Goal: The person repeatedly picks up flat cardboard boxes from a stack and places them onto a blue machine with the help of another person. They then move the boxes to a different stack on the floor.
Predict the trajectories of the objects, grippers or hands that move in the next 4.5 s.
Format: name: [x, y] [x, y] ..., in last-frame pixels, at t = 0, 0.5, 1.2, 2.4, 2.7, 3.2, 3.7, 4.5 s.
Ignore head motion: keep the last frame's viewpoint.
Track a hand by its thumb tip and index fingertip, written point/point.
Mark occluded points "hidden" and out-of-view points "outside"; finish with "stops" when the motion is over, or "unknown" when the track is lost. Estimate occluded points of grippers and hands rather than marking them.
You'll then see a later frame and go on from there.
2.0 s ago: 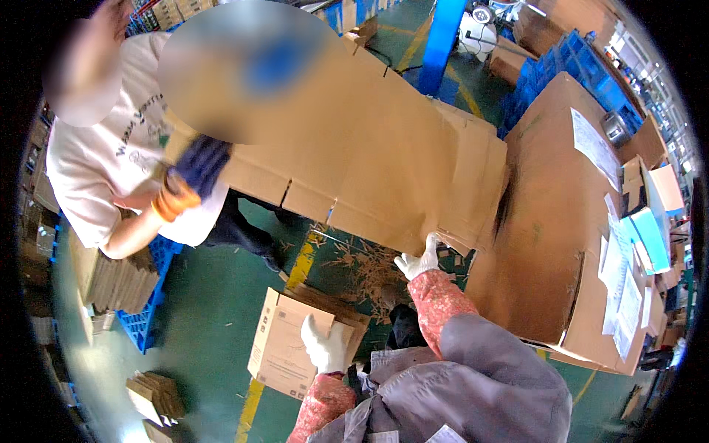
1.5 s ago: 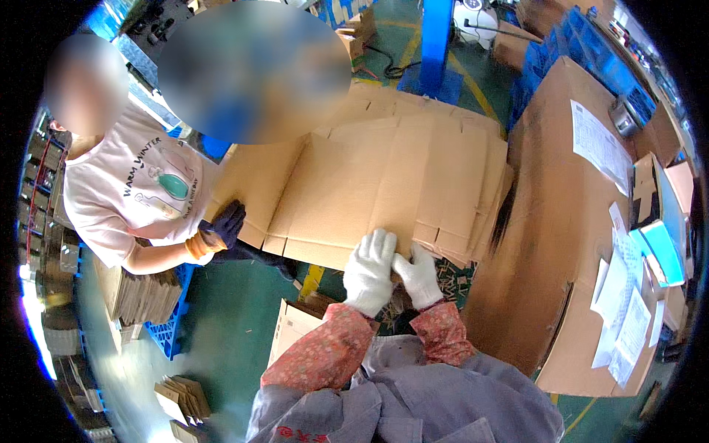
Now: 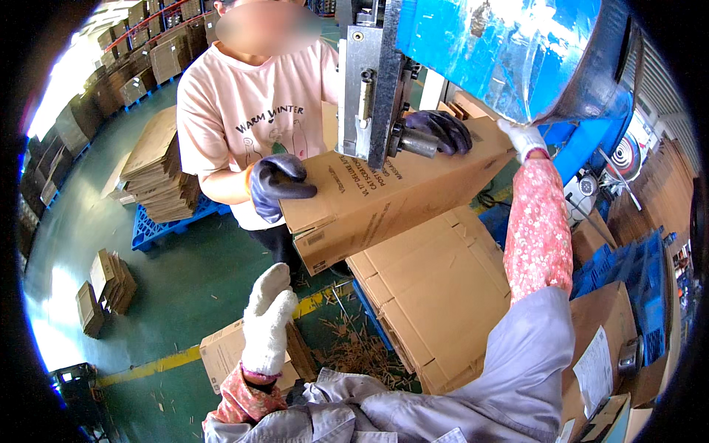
printed brown cardboard box: [399, 194] [398, 196] [398, 196] [287, 249] [179, 305] [246, 359] [248, 363] [221, 372]
printed brown cardboard box: hidden hidden hidden hidden hidden hidden [425, 252] [381, 267]
left hand: [288, 296]/[280, 269] [288, 331]/[289, 323] [312, 333]/[312, 324] [212, 294]/[223, 282] [174, 354]/[166, 330] [233, 389]/[227, 392] [225, 390]/[218, 390] [352, 341]/[358, 319]
right hand: [500, 123]/[516, 122] [532, 217]/[517, 226] [524, 195]/[505, 201] [418, 204]/[422, 188] [327, 242]/[342, 224] [291, 360]/[305, 351] [326, 363]/[337, 363] [367, 335]/[365, 336]

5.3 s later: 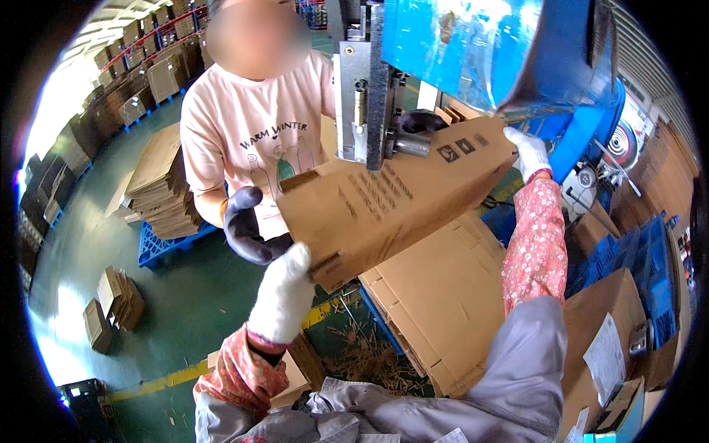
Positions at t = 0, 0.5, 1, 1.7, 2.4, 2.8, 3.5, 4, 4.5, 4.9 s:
printed brown cardboard box: [399, 202] [398, 202] [405, 202] [405, 202] [405, 202] [313, 238] [205, 334] [269, 371] [256, 375] [284, 375]
printed brown cardboard box: hidden hidden hidden hidden hidden hidden hidden hidden [414, 248] [396, 297]
left hand: [310, 257]/[320, 237] [306, 298]/[297, 273] [303, 336]/[303, 325] [337, 335]/[336, 326] [262, 317]/[245, 295] [233, 329]/[218, 284] [183, 376]/[178, 368] [240, 396]/[237, 403] [244, 397]/[232, 389] [310, 371]/[315, 346]
right hand: [508, 131]/[507, 132] [486, 127]/[497, 127] [522, 175]/[513, 187] [526, 197]/[510, 206] [514, 178]/[493, 180] [463, 189]/[436, 183] [265, 319]/[275, 310] [301, 357]/[315, 365] [366, 386]/[359, 388] [406, 380]/[398, 381]

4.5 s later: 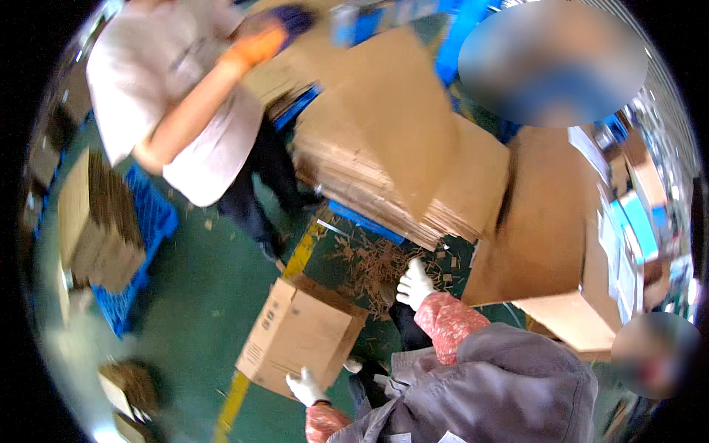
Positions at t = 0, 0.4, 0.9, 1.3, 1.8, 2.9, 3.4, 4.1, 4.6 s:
printed brown cardboard box: [299, 338] [317, 345] stops
printed brown cardboard box: [382, 111] [388, 163] [390, 142] [425, 101] [424, 97] [418, 83] [372, 44] [376, 42] [384, 50]
left hand: [308, 367]/[289, 370] [362, 271]/[351, 238] [403, 214]/[405, 195] [481, 151]/[483, 125] [454, 141]/[440, 128] [450, 105]/[425, 100] [387, 70]/[372, 72] [340, 51]/[321, 54] [359, 105]/[319, 102]
right hand: [412, 260]/[401, 273] [443, 231]/[431, 243] [412, 197]/[403, 206] [532, 99]/[526, 88] [502, 29]/[489, 26] [453, 13]/[455, 20] outside outside outside

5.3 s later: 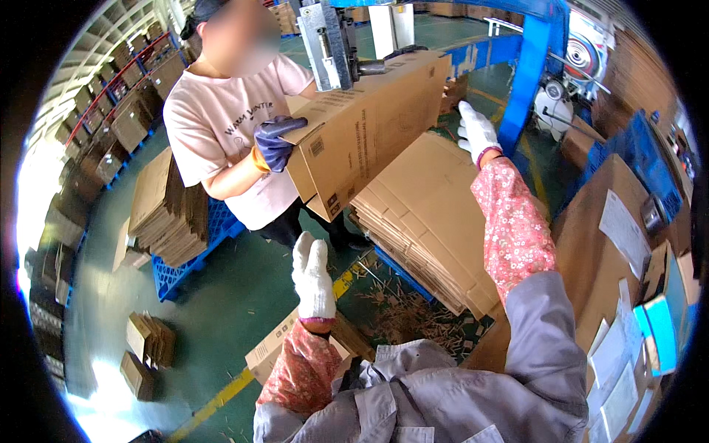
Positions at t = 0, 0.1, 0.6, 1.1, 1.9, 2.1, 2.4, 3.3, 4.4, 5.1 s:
printed brown cardboard box: [371, 133] [371, 133] [371, 133] [371, 133] [340, 138] [307, 163] [263, 197] [297, 358] [320, 339] [320, 339]
printed brown cardboard box: hidden hidden hidden hidden hidden hidden hidden hidden [391, 179] [373, 189]
left hand: [316, 245]/[309, 236] [317, 252]/[311, 242] [295, 284]/[286, 275] [301, 240]/[297, 236] [267, 235]/[256, 229] [266, 249]/[252, 235] [242, 293]/[226, 271] [290, 394]/[289, 403] [337, 310]/[327, 301] [383, 251]/[383, 229]
right hand: [462, 101]/[464, 111] [462, 104]/[462, 114] [453, 134]/[449, 144] [495, 100]/[490, 109] [445, 86]/[439, 86] [414, 99]/[414, 97] [381, 114]/[384, 111] [339, 337]/[356, 327] [456, 286]/[450, 294] [402, 229]/[397, 240]

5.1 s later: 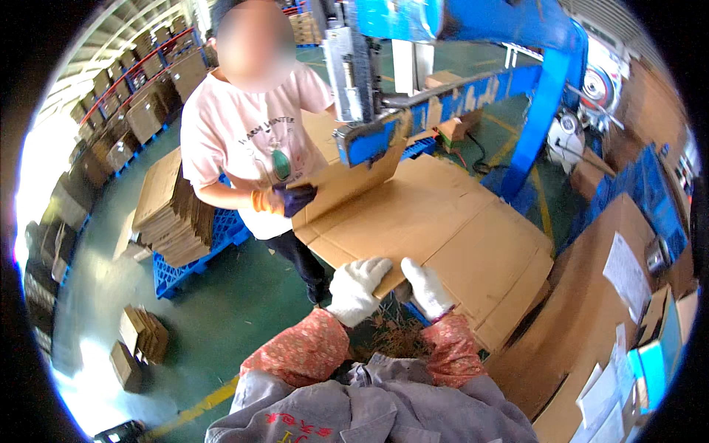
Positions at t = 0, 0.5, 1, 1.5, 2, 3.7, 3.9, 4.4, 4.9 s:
printed brown cardboard box: [382, 221] [403, 179] [387, 150] [395, 155] [386, 156] [386, 156] [386, 156] [310, 197] [239, 307]
left hand: [387, 286]/[389, 265] [338, 204]/[350, 200] [335, 221]/[311, 197] [332, 232]/[309, 206] [316, 269]/[315, 253] [291, 250]/[285, 246] [272, 257]/[265, 251] [254, 288]/[246, 262] [216, 359]/[228, 356]
right hand: [408, 265]/[402, 274] [515, 107]/[518, 108] [458, 72]/[464, 76] [460, 78]/[473, 81] [497, 124]/[495, 138] [493, 108]/[487, 117] [479, 115]/[468, 121] [423, 142]/[427, 140] [313, 251]/[324, 243]

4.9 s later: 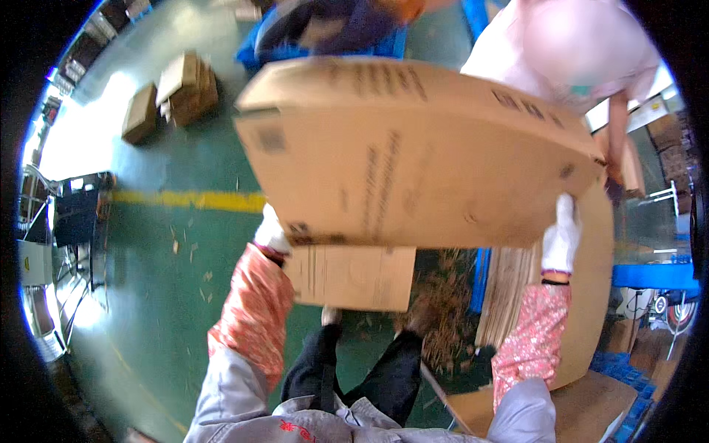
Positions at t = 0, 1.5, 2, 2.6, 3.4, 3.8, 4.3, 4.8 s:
printed brown cardboard box: [410, 161] [374, 258] stops
printed brown cardboard box: hidden [609, 244] [572, 262] [630, 263] [660, 230] [660, 230] [645, 208] [653, 220]
left hand: [283, 188]/[301, 192] [442, 316]/[444, 298] [555, 350]/[556, 320] [620, 369]/[635, 353] unknown
right hand: [557, 204]/[554, 199] [533, 381]/[520, 361] [544, 355]/[530, 346] [637, 357]/[636, 344] unknown

